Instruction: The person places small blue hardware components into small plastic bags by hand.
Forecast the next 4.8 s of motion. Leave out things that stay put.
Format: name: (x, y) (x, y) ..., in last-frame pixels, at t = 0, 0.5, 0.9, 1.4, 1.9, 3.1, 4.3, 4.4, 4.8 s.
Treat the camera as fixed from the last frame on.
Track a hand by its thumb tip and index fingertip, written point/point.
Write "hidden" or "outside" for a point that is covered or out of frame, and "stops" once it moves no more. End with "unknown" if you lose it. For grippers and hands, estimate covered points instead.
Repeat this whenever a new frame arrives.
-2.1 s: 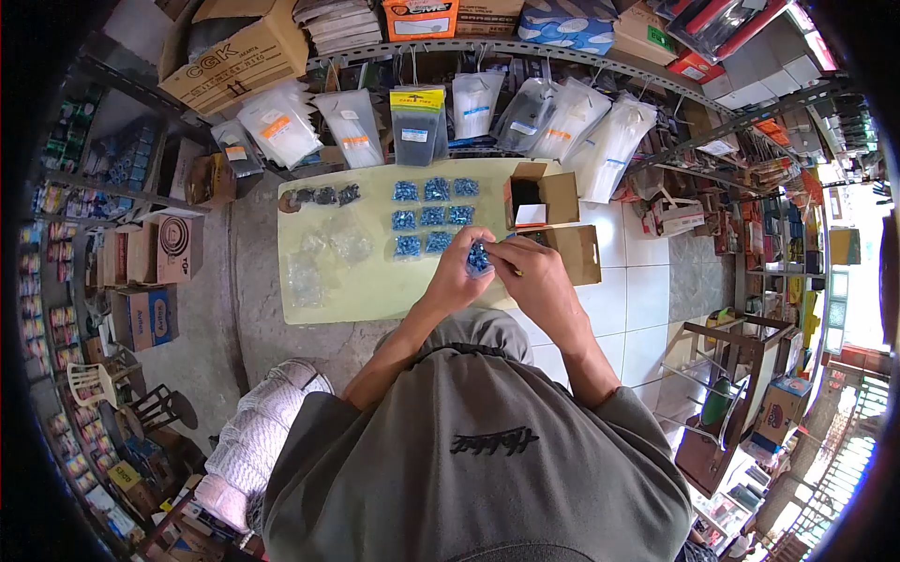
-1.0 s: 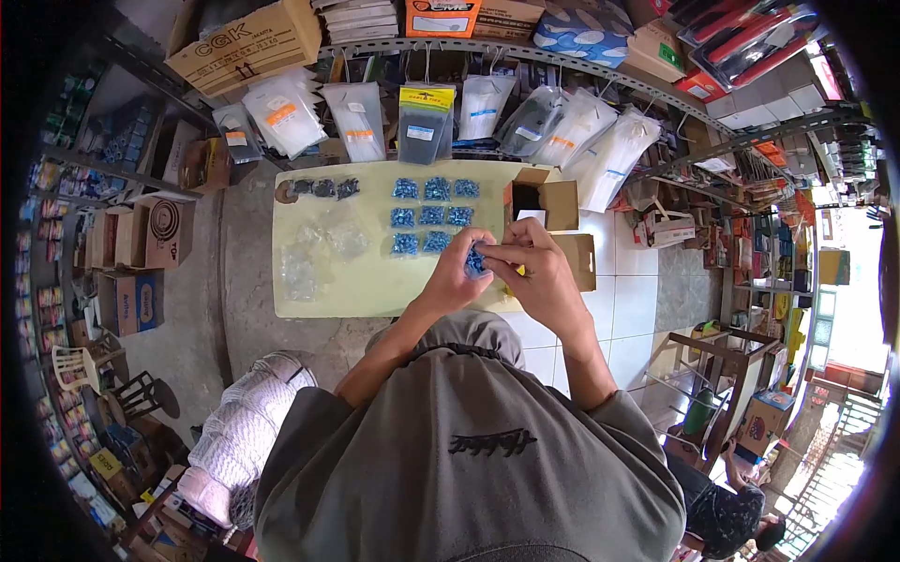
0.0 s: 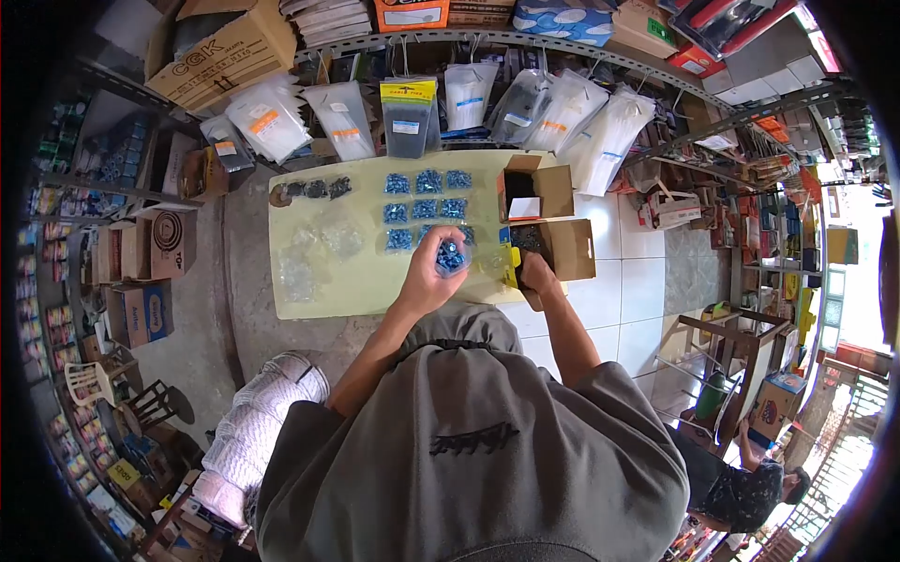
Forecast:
small clear plastic bag of blue screws: (450, 257) (454, 258) (466, 259) (462, 253) (457, 251) (470, 256) (452, 247) stops
left hand: (464, 263)/(460, 239) (468, 266)/(465, 240) (477, 271)/(475, 242) (474, 264)/(471, 235) (469, 264)/(465, 235) (481, 269)/(480, 240) (467, 259)/(461, 231) stops
right hand: (520, 267)/(515, 259) (526, 261)/(522, 257) (547, 232)/(544, 230) (537, 231)/(527, 230) (542, 227)/(534, 217) (527, 233)/(520, 214) (526, 210)/(528, 213) (524, 208)/(524, 207) (514, 204)/(510, 193)

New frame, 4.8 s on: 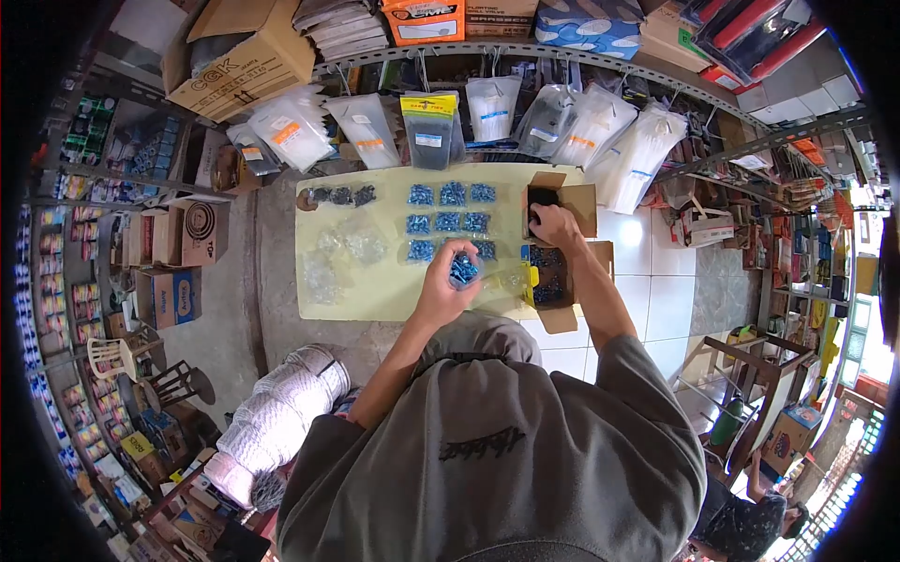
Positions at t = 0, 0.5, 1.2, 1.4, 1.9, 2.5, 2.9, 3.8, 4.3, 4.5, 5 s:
right hand: (536, 222)/(532, 211) (535, 219)/(536, 216) (539, 227)/(538, 222) (540, 227)/(540, 223) (539, 223)/(538, 223) (536, 216)/(543, 214) (508, 262)/(512, 252) (542, 285)/(540, 271) (537, 288)/(539, 281) stops

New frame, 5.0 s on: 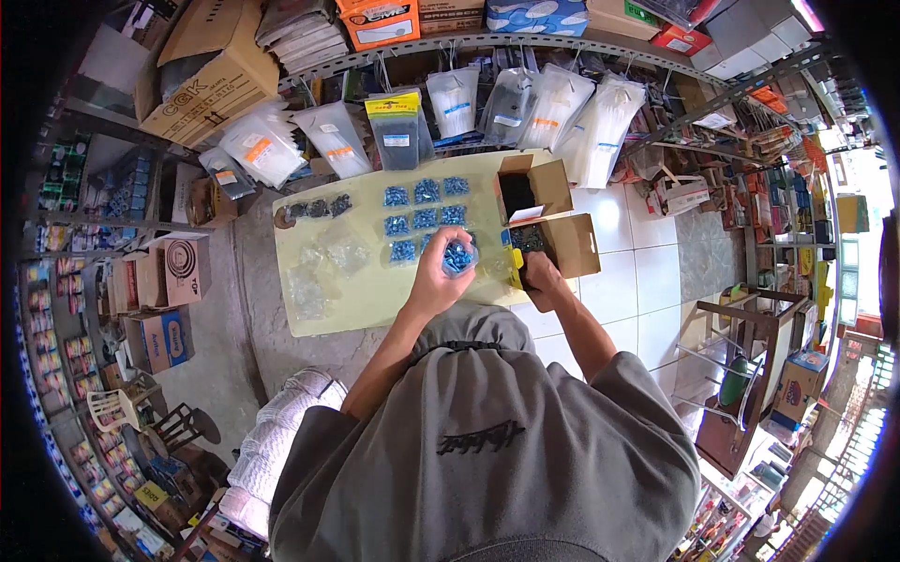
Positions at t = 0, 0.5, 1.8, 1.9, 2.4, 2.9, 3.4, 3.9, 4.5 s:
handful of blue screws: hidden hidden (558, 250) (560, 254) (548, 258) (551, 252) (485, 254) (483, 265) (478, 265)
right hand: (524, 266)/(523, 264) (524, 261)/(521, 255) (565, 246)/(566, 246) (567, 246)/(565, 247) (555, 249)/(550, 249) (555, 242)/(551, 246) (493, 249)/(493, 263) (479, 248)/(466, 259) (473, 247)/(459, 254)

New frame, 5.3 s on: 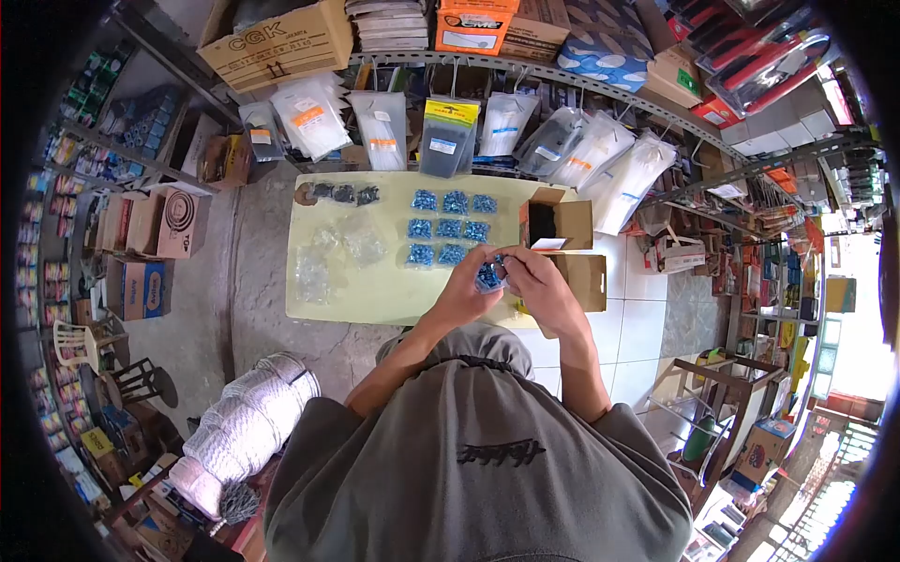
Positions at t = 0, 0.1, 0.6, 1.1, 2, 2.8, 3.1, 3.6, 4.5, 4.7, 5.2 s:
small clear plastic bag of blue screws: (489, 277) (485, 278) (477, 281) (475, 283) (476, 278) (473, 286) (478, 283) (484, 286) (487, 295) (488, 288) (487, 286)
handful of blue screws: (501, 263) (494, 266) (498, 272) (502, 277) (495, 271) hidden hidden hidden hidden hidden (509, 281)
left hand: (499, 287)/(502, 255) (497, 286)/(500, 256) (487, 290)/(487, 260) (489, 289)/(487, 263) (488, 287)/(488, 259) (488, 291)/(487, 265) (492, 295)/(490, 264) (495, 300)/(497, 270) (501, 302)/(507, 276) (497, 298)/(500, 269) (498, 297)/(498, 271)
right hand: (507, 263)/(495, 259) (500, 265)/(491, 260) (496, 272)/(483, 268) (485, 273)/(488, 258) (495, 270)/(490, 261) (479, 284)/(475, 272) (493, 276)/(487, 265) (510, 281)/(503, 264) (501, 302)/(481, 288) (507, 292)/(490, 281) (511, 293)/(497, 275)

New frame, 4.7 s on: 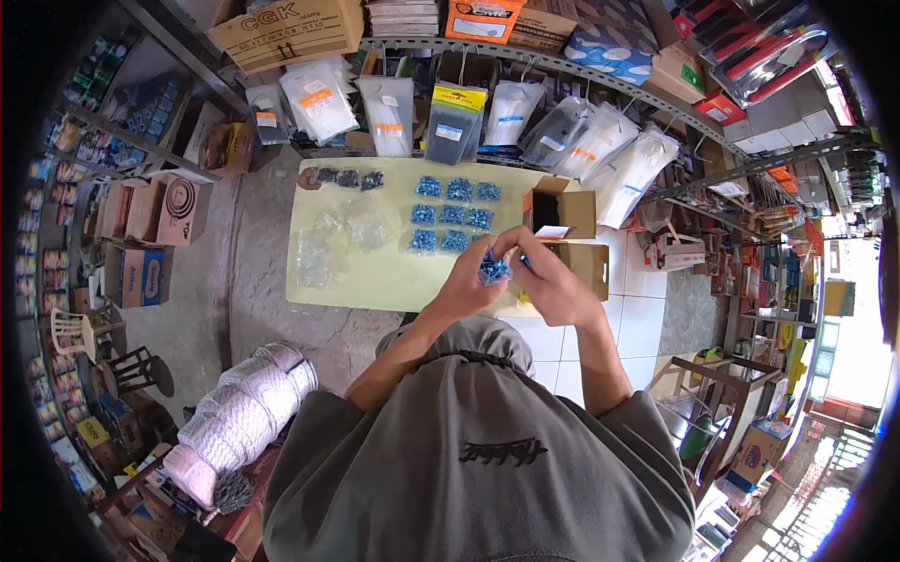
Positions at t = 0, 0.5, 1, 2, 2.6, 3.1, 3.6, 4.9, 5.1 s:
small clear plastic bag of blue screws: (494, 268) (493, 266) (487, 267) (443, 278) (444, 277) (447, 275) (449, 274) (457, 310) (457, 307)
left hand: (502, 279)/(506, 250) (503, 278)/(504, 252) (502, 276)/(503, 244) (440, 289)/(441, 285) (434, 277)/(436, 275) (436, 272)/(433, 269) (440, 273)/(435, 263) (445, 306)/(444, 299) (446, 312)/(440, 305)
right hand: (515, 270)/(498, 258) (518, 271)/(504, 253) (502, 273)/(492, 249) (452, 276)/(447, 267) (452, 272)/(447, 266) (453, 275)/(455, 269) (459, 274)/(459, 266) (469, 310)/(474, 316) (469, 306)/(476, 310)

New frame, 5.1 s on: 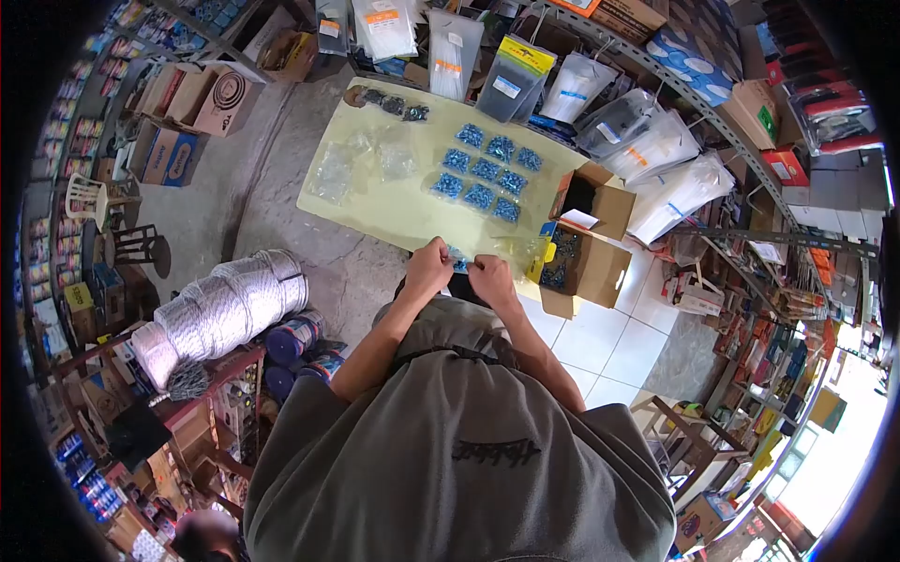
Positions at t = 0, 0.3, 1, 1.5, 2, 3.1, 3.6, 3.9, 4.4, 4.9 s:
small clear plastic bag of blue screws: (458, 260) (449, 250) (407, 221) (400, 227) (396, 216) (395, 220) (397, 229) stops
left hand: (445, 261)/(442, 251) (440, 253)/(432, 247) (401, 239)/(405, 230) (380, 260)/(390, 241) (383, 220)/(387, 215) (386, 214)/(378, 214) (384, 243)/(387, 236) (392, 226)/(393, 221) (400, 216)/(393, 212) (395, 222)/(398, 216)
right hand: (471, 262)/(477, 269) (459, 255)/(467, 264) (417, 241)/(418, 230) (403, 260)/(404, 248) (403, 223)/(406, 216) (401, 229)/(409, 217) (405, 245)/(404, 240) (405, 233)/(408, 232) (410, 227)/(419, 230) (407, 233)/(414, 224)

